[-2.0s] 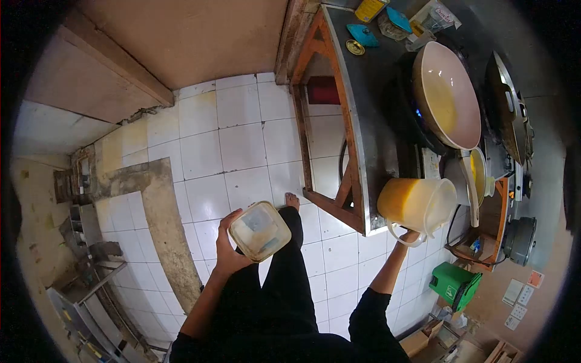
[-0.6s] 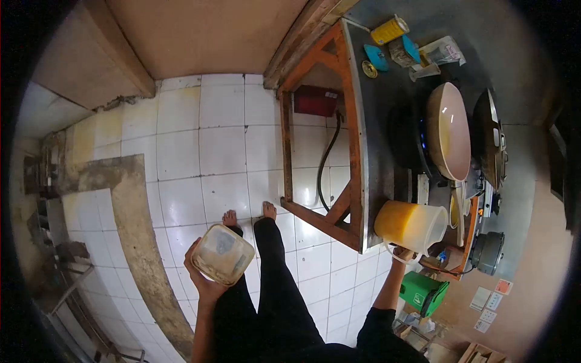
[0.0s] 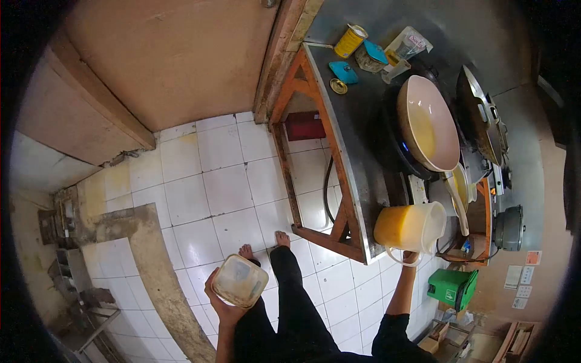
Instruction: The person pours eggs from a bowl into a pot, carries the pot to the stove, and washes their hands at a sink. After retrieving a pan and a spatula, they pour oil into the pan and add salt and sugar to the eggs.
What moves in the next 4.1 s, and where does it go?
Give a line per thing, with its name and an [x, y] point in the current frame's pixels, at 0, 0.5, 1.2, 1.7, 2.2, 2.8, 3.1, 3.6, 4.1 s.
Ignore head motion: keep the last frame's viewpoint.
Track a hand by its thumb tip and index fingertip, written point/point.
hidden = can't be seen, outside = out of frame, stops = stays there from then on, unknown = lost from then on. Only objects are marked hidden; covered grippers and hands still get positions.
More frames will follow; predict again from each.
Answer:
clear square plastic container: [240, 281] [238, 283] [262, 278] [315, 282] [385, 296] [399, 270] [395, 259] [409, 263] [420, 251]
small white scoop spoon: hidden hidden hidden hidden [380, 306] [394, 280] [401, 266] [411, 241] [405, 255]
left hand: [260, 293]/[217, 270] [255, 295]/[215, 274] [272, 291]/[246, 269] [324, 297]/[300, 271] [379, 309]/[378, 283] [384, 289]/[409, 251] [383, 283]/[404, 236] [395, 281]/[416, 244] [404, 271]/[425, 237]
right hand: [425, 235]/[420, 231] [425, 237]/[421, 232] [421, 242]/[412, 242] [423, 247]/[411, 251] [444, 303]/[446, 299] [403, 270]/[401, 267] [393, 261]/[387, 256] [425, 273]/[427, 259] [428, 258]/[426, 255]

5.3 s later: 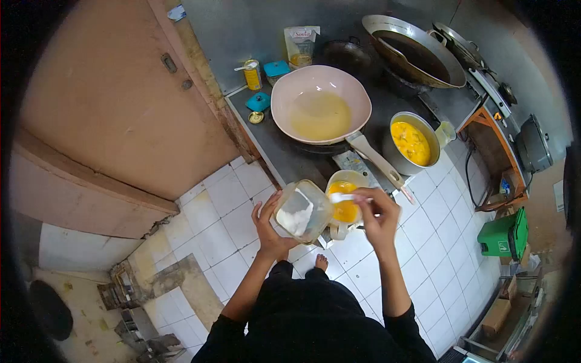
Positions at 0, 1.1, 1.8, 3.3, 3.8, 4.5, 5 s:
clear square plastic container: [301, 211] [301, 213] [291, 222] [298, 218] [251, 165] [236, 90] [237, 89]
yellow tin can: [252, 74] [252, 74] [252, 74] [252, 74] [252, 74] [250, 68] [243, 57]
small white scoop spoon: [343, 197] [353, 193] [292, 230] [356, 195] [288, 133] [237, 92] [237, 92]
left hand: [311, 231]/[278, 199] [307, 235]/[279, 200] [300, 241]/[271, 214] [309, 239]/[273, 211] [258, 180]/[229, 159] [239, 100]/[221, 89] [229, 91]/[212, 78]
right hand: [355, 199]/[353, 194] [364, 201]/[360, 192] [298, 230]/[292, 224] [369, 204]/[366, 196] [248, 178]/[246, 168] [244, 70]/[257, 57] [234, 58]/[249, 46]

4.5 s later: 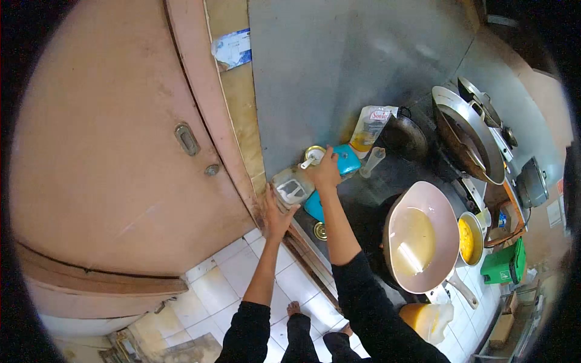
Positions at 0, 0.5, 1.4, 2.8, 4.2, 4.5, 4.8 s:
yellow tin can: [315, 159] [326, 156] [354, 331] [395, 328] [397, 320] [390, 316] [396, 313]
long white plastic spoon: [309, 162] [316, 167] [394, 353] [449, 331] [443, 342] [414, 331] [419, 328]
left hand: [299, 205]/[269, 184] [301, 208]/[275, 186] [370, 334]/[358, 330] [407, 338]/[405, 328] [412, 331]/[411, 318] [406, 326]/[401, 313] [399, 330]/[391, 315]
right hand: [309, 163]/[330, 146] [316, 159]/[342, 143] [400, 349]/[398, 343] [446, 335]/[452, 328] [433, 343]/[436, 338] [449, 308]/[442, 310] [444, 299]/[436, 308]

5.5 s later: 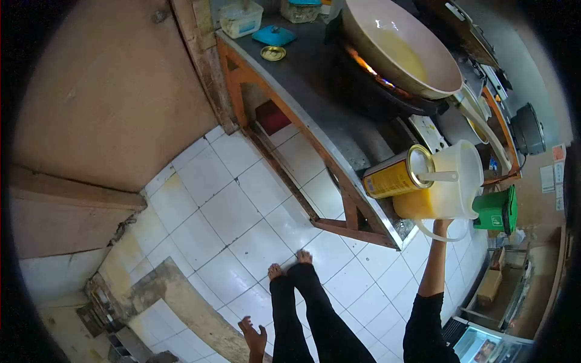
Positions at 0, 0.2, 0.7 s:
left hand: [260, 325]/[250, 315] [269, 329]/[261, 321] [282, 329]/[275, 321]

